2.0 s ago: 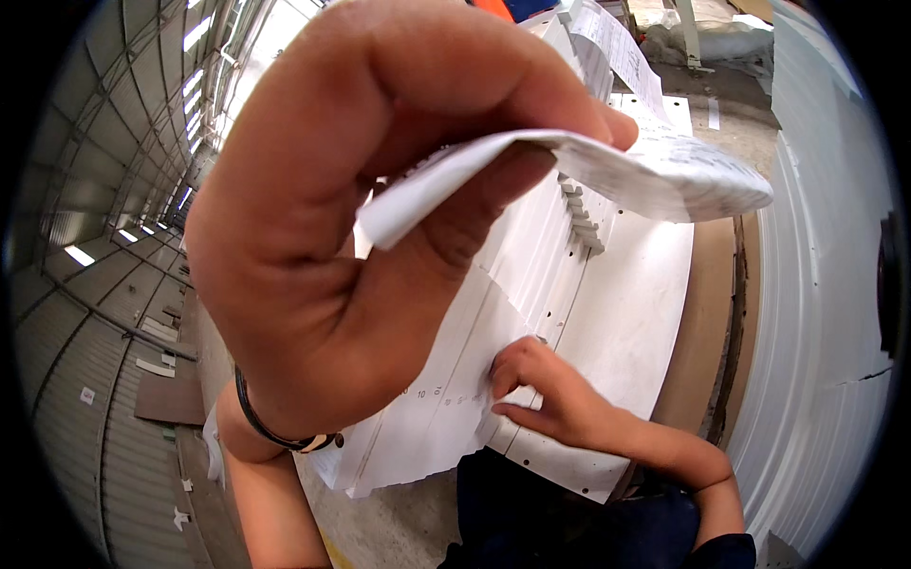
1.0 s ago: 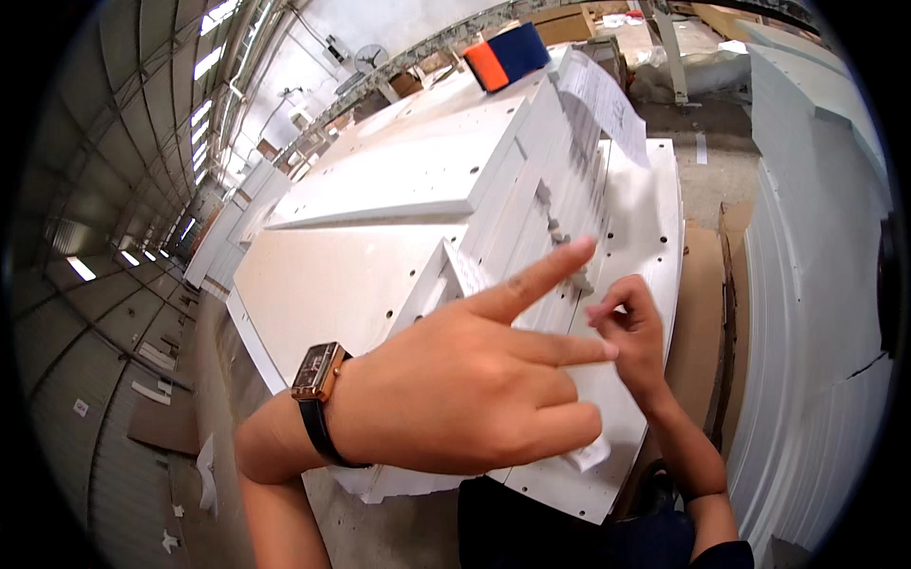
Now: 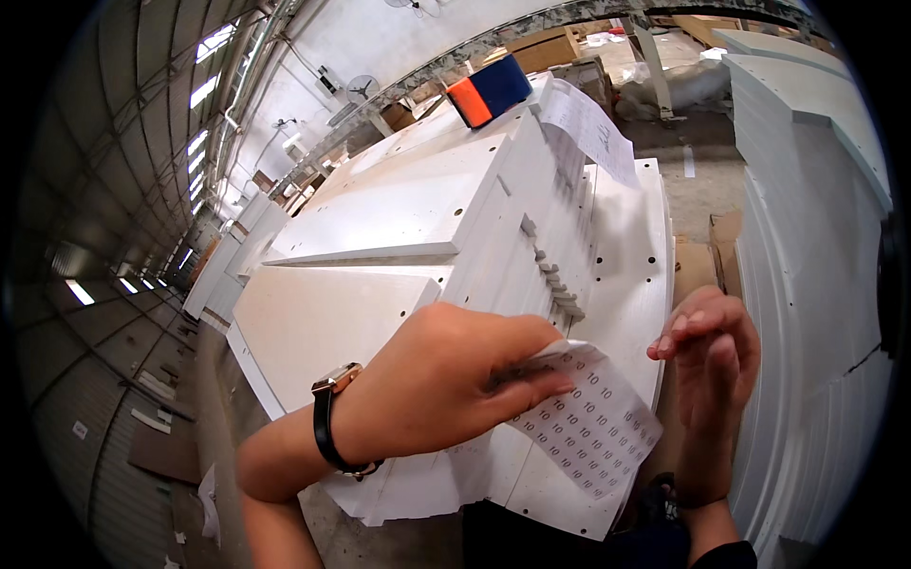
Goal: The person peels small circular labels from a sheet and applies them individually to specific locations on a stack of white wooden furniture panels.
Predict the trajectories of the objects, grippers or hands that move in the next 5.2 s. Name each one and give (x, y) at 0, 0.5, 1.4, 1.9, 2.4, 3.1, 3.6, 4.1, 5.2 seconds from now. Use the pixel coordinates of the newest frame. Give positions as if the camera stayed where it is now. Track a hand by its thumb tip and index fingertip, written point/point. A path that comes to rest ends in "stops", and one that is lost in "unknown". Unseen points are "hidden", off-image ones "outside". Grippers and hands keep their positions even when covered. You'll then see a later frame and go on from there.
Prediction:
white sheet of number 10 stickers: (584, 420) (562, 374) (551, 371) (547, 381) (531, 403) (547, 405) (554, 403) (551, 402) (458, 210)
left hand: (546, 390)/(543, 363) (527, 364)/(524, 346) (540, 363)/(529, 349) (558, 394)/(559, 313) (545, 376)/(544, 350) (542, 361)/(527, 370) (542, 372)/(539, 376) (543, 366)/(537, 381) (314, 219)/(344, 176)
right hand: (704, 338)/(677, 326) (577, 395)/(590, 324) (570, 376)/(582, 321) (572, 397)/(585, 324) (567, 391)/(571, 326) (566, 381)/(563, 341) (569, 368)/(572, 341) (573, 371)/(568, 349) (494, 453)/(495, 447)

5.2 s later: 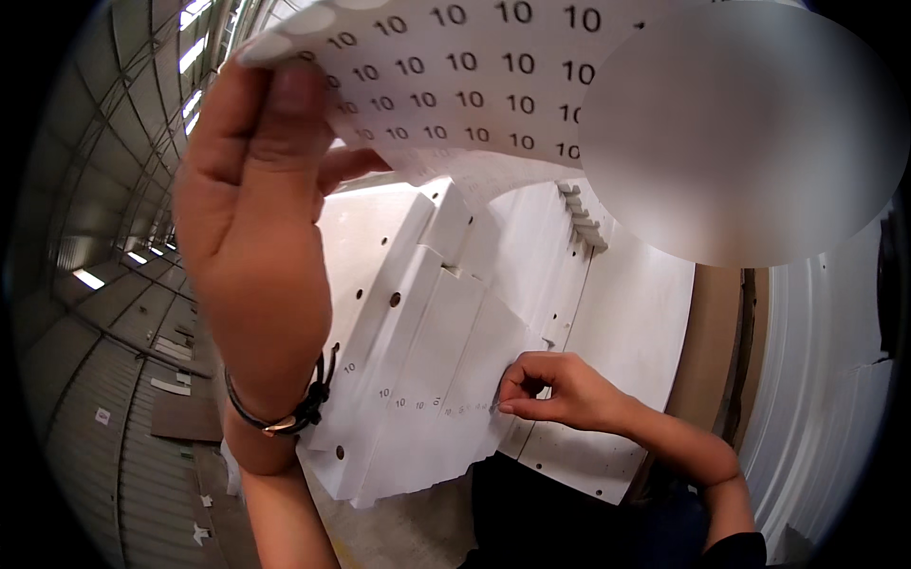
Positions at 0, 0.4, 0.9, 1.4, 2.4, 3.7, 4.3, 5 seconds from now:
white sheet of number 10 stickers: (455, 92) (482, 119) (476, 141) (484, 144) (480, 160) (592, 352) (570, 355) (567, 359)
left hand: (243, 124)/(287, 63) (231, 118)/(286, 47) (220, 115)/(286, 39) (260, 93)/outside (345, 51)/outside (558, 324)/(581, 271) (541, 308)/(562, 291) (549, 325)/(571, 304)
right hand: (508, 409)/(509, 401) (505, 413)/(507, 405) (506, 409)/(512, 399) (522, 389)/(530, 382) (514, 413)/(509, 408) (639, 366)/(641, 326) (628, 372)/(631, 329) (632, 350)/(636, 321)

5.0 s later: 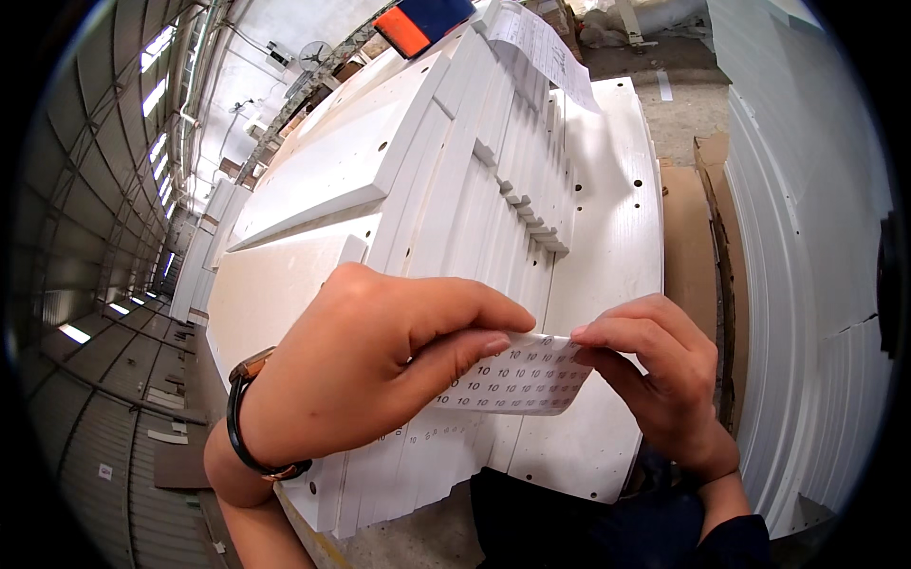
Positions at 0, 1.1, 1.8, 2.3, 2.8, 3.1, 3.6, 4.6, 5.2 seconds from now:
white sheet of number 10 stickers: (515, 376) (477, 264) (364, 147) (401, 179) (440, 216) (427, 221) (449, 243) (536, 291) (514, 377)
left hand: (487, 346)/(509, 322) (374, 193)/(395, 179) (117, 180)/(137, 106) unknown
right hand: (588, 356)/(585, 328) (586, 337)/(585, 316) (519, 395)/(518, 391) (495, 424)/(501, 415) (496, 424)/(498, 416) (505, 417)/(508, 403) (509, 398)/(512, 385) (576, 327)/(591, 328) (548, 353)/(551, 328)

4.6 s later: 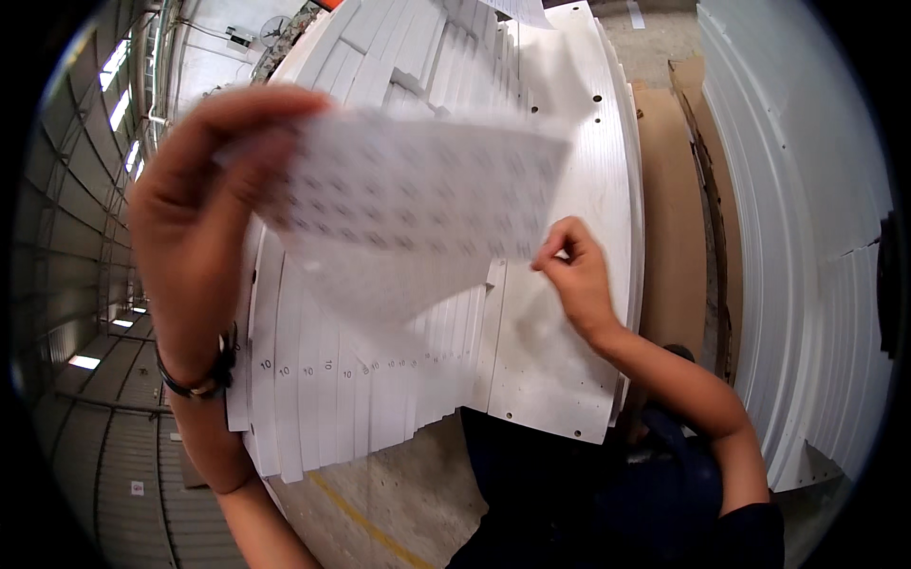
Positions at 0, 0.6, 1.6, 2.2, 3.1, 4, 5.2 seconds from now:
white sheet of number 10 stickers: (413, 199) (423, 304) hidden (422, 496) (445, 489) (454, 486) (472, 477)
left hand: (258, 165)/(288, 110) (365, 274)/(396, 128) (185, 132)/(204, 73) (387, 430)/(399, 429) (431, 410)/(441, 406) (405, 406)/(430, 412) (439, 404)/(478, 421)
right hand: (532, 251)/(548, 251) (470, 276)/(459, 244) (533, 386)/(530, 367) (530, 379)/(535, 361) (491, 347)/(491, 332) (489, 347)/(486, 322) (503, 336)/(512, 299)

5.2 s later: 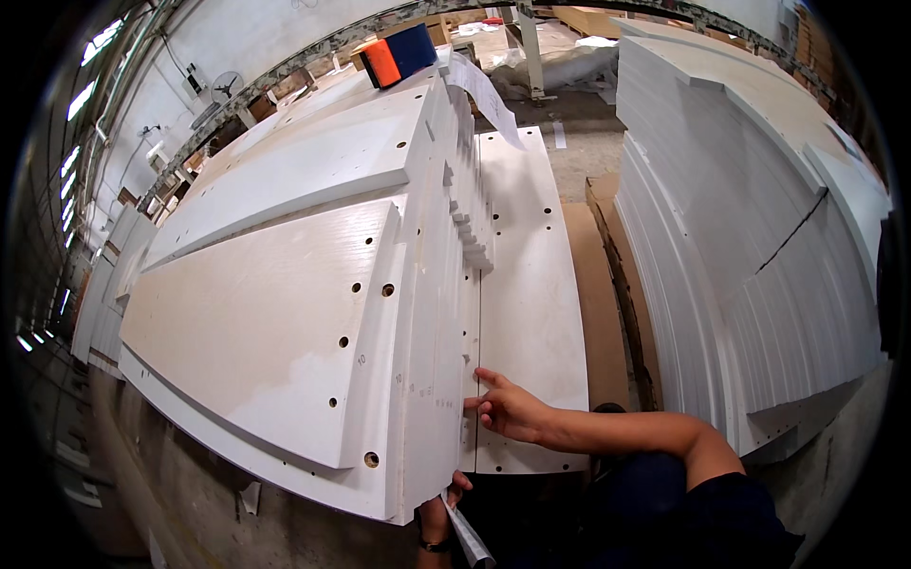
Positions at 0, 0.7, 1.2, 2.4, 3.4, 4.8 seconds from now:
white sheet of number 10 stickers: (468, 535) (465, 531) (452, 513) hidden hidden (564, 436)
left hand: (423, 470)/(461, 483) (418, 470)/(461, 484) (432, 475)/(455, 490) (436, 466)/(448, 470) (426, 471)/(427, 470) (469, 391)/(494, 387)
right hand: (481, 400)/(478, 373) (473, 394)/(470, 378) (474, 399)/(465, 380) (465, 400)/(458, 379) (463, 411)/(450, 398) (564, 447)/(534, 408)

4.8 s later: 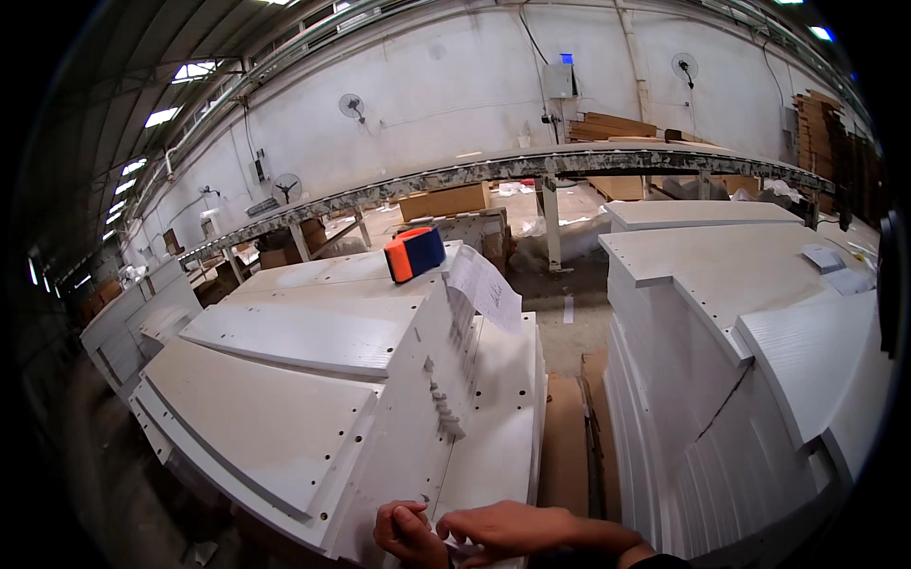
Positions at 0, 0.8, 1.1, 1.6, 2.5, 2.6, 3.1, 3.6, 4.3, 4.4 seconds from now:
white sheet of number 10 stickers: (461, 551) (429, 378) (433, 395) (416, 389) (421, 404) (425, 404) (424, 412) (415, 418) (387, 389) (378, 383)
left hand: (398, 505)/(419, 509) (420, 380)/(399, 313) (427, 380)/(426, 344) (406, 390)/(401, 366) (420, 367)/(400, 378) (421, 369)/(403, 380) (415, 369)/(402, 381) (401, 360)/(390, 381) (368, 302)/(377, 311) (365, 294)/(372, 302)
right hand: (467, 561)/(451, 531) (462, 364)/(459, 327) (449, 373)/(443, 345) (423, 402)/(425, 353) (432, 379)/(426, 348) (434, 372)/(430, 341) (434, 365)/(434, 353) (430, 371)/(426, 362) (508, 304)/(510, 292) (509, 304)/(511, 292)

